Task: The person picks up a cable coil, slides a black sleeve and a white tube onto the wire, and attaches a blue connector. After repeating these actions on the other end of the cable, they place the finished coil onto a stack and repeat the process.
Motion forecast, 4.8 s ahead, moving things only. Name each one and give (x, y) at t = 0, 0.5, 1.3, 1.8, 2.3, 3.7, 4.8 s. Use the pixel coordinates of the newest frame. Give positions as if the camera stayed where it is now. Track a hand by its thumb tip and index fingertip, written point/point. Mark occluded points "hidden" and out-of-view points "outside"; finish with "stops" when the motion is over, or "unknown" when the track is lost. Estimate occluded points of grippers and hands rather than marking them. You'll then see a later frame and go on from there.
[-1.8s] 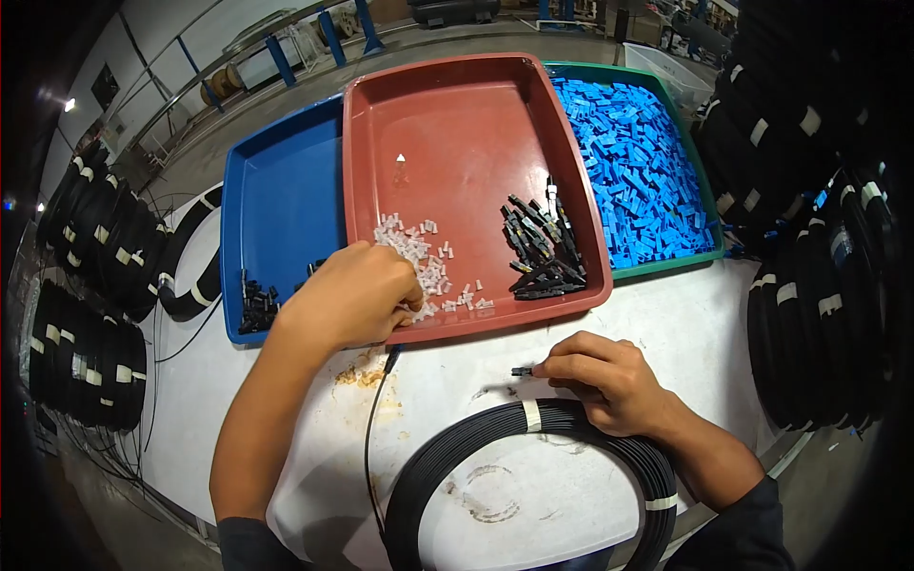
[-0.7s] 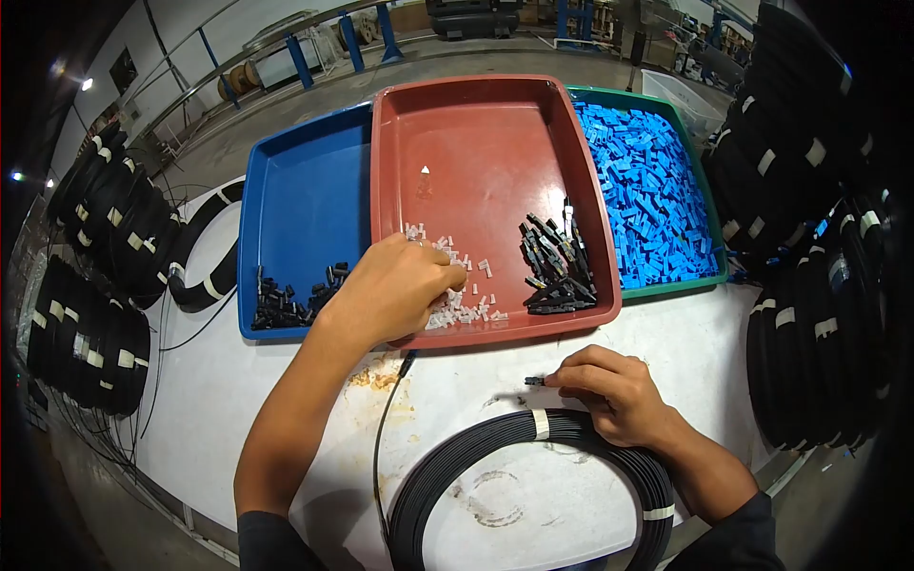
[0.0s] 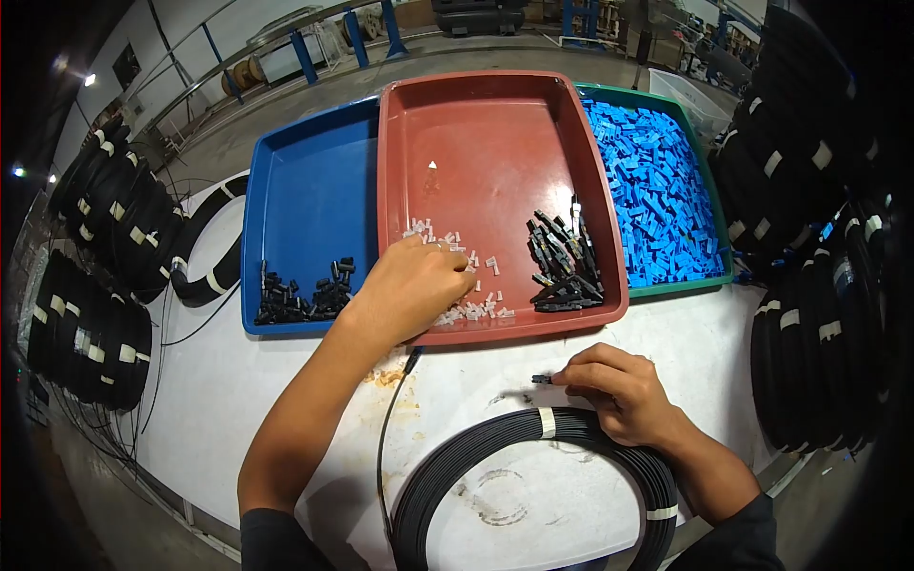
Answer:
black cable end with connector body: (544, 378) (555, 367) (575, 368) (572, 372) (568, 373) (568, 399) (565, 399)
small translucent white tube: hidden (505, 314) (550, 364) (554, 371) (552, 373) (552, 406) (551, 406)
left hand: (448, 290)/(455, 285) (496, 323)/(495, 311) (539, 374)/(537, 364) (544, 382)/(543, 374) (542, 387)/(543, 373) (556, 434)/(560, 382) (558, 429)/(562, 381)
right hand: (585, 391)/(556, 377) (593, 380)/(572, 366) (606, 377)/(589, 363) (603, 380)/(588, 367) (593, 379)/(583, 369) (581, 397)/(580, 390) unknown

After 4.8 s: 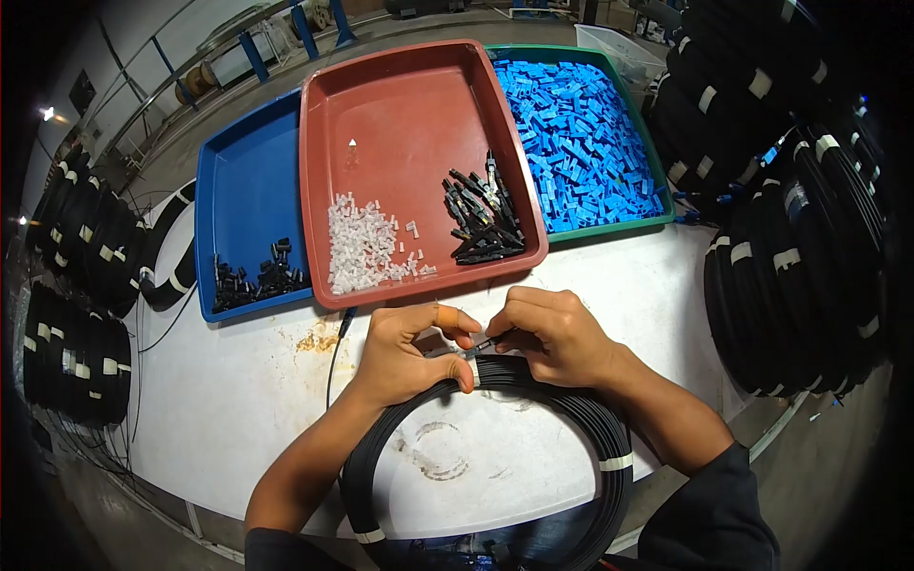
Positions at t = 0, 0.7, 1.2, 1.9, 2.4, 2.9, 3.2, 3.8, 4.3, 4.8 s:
black cable end with connector body: (483, 345) (484, 344) (484, 344) (468, 325) (473, 319) (480, 312) (486, 312) (482, 317) stops
small translucent white tube: (468, 353) (468, 353) (468, 351) (452, 323) (457, 316) (462, 309) (466, 308) (464, 315) stops
left hand: (480, 376)/(476, 327) (480, 375)/(474, 328) (481, 374)/(468, 329) (446, 333)/(453, 303) (556, 352)/(542, 300) (578, 219)/(594, 212) (577, 193)/(593, 185) (577, 217)/(600, 201) (595, 121)/(613, 112) (555, 190)/(568, 178)

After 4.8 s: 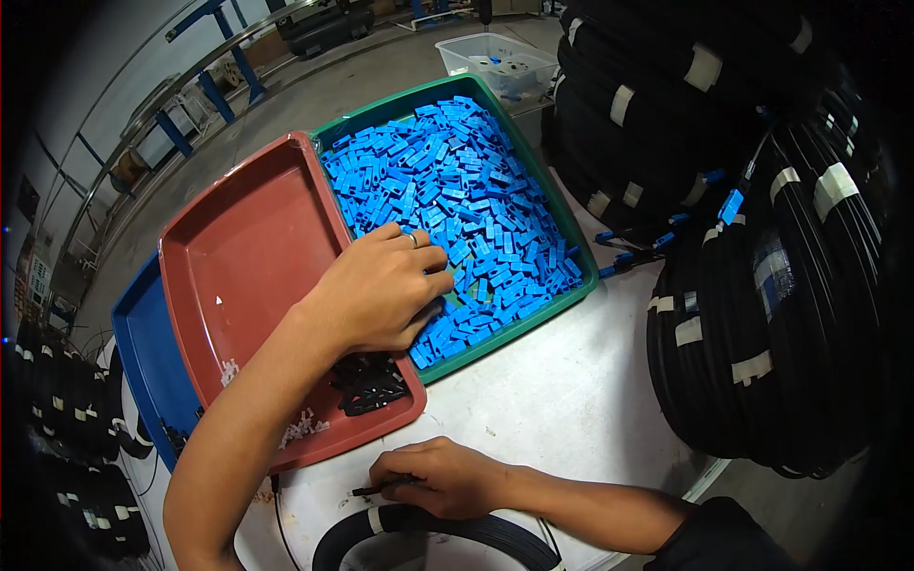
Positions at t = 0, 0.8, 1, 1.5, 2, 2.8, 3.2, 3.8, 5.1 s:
black cable end with connector body: (367, 491) (367, 492) (368, 493) (370, 484) (371, 477) (358, 498) (356, 517) (362, 519) (366, 507)
small translucent white tube: (350, 492) (350, 495) (352, 496) (352, 484) (353, 477) (341, 497) hidden hidden (353, 511)
blue connector housing: hidden (441, 298) (383, 406) (304, 482) (307, 488) (332, 500) (332, 515) (339, 520) (321, 517)
left hand: (424, 313)/(436, 293) (431, 317)/(424, 295) (380, 423)/(372, 393) (311, 492)/(297, 462) (304, 496)/(307, 472) (348, 509)/(330, 488) (351, 516)/(338, 504) (359, 521)/(343, 512) (340, 523)/(309, 513)
right hand: (392, 496)/(381, 485) (387, 496)/(380, 483) (386, 498)/(378, 484) (387, 492)/(379, 477) (391, 485)/(383, 471) (388, 506)/(367, 498) (386, 525)/(360, 521) (388, 530)/(363, 521) (392, 506)/(370, 503)

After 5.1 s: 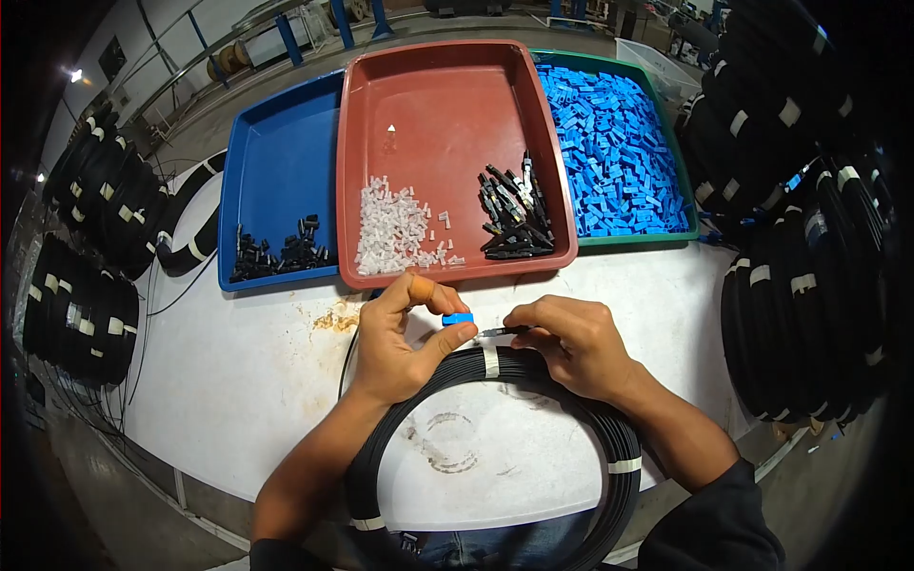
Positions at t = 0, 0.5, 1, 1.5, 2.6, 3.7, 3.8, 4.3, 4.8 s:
black cable end with connector body: (498, 331) (501, 325) (508, 333) (513, 325) (507, 341) (512, 342) (509, 350) (512, 345) (514, 340)
blue connector housing: (457, 318) (467, 327) (486, 339) (485, 330) (482, 348) (488, 350) (487, 356) (489, 352) (491, 346)
left hand: (476, 331)/(445, 311) (479, 342)/(454, 325) (487, 352)/(471, 335) (479, 342)/(472, 319) (491, 353)/(477, 324) (492, 358)/(473, 338) stops
right hand: (521, 339)/(512, 321) (524, 334)/(513, 316) (510, 341)/(520, 319) (520, 332)/(532, 319) (518, 347)/(529, 337) (524, 349)/(540, 342) (523, 353)/(539, 347) (529, 348)/(541, 342) (529, 344)/(539, 337)

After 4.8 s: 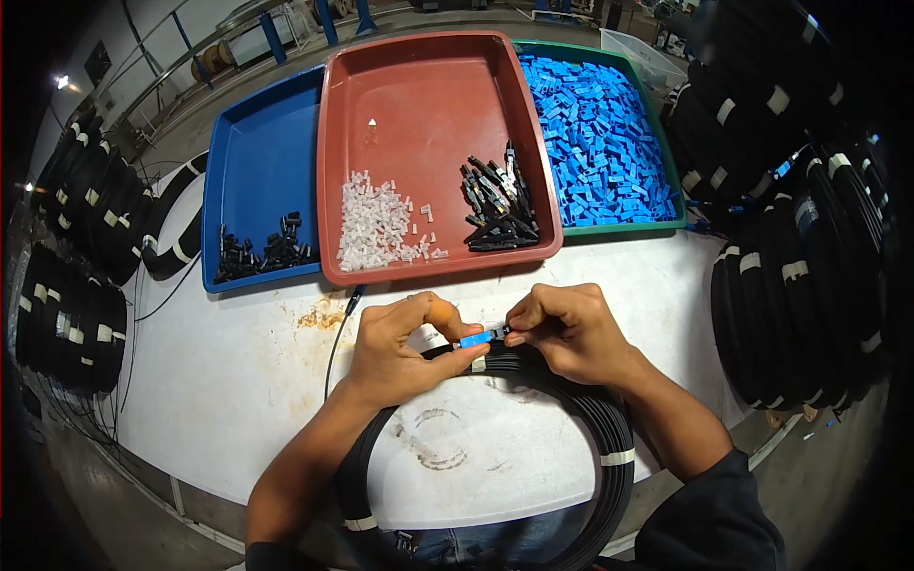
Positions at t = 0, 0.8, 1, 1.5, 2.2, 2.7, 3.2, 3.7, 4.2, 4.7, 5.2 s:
left hand: (479, 349)/(461, 331) (484, 351)/(487, 335) (481, 348)/(480, 337) (485, 356)/(480, 352) (482, 351)/(479, 342) stops
right hand: (515, 336)/(525, 329) (506, 344)/(517, 336) (502, 349)/(514, 339) stops

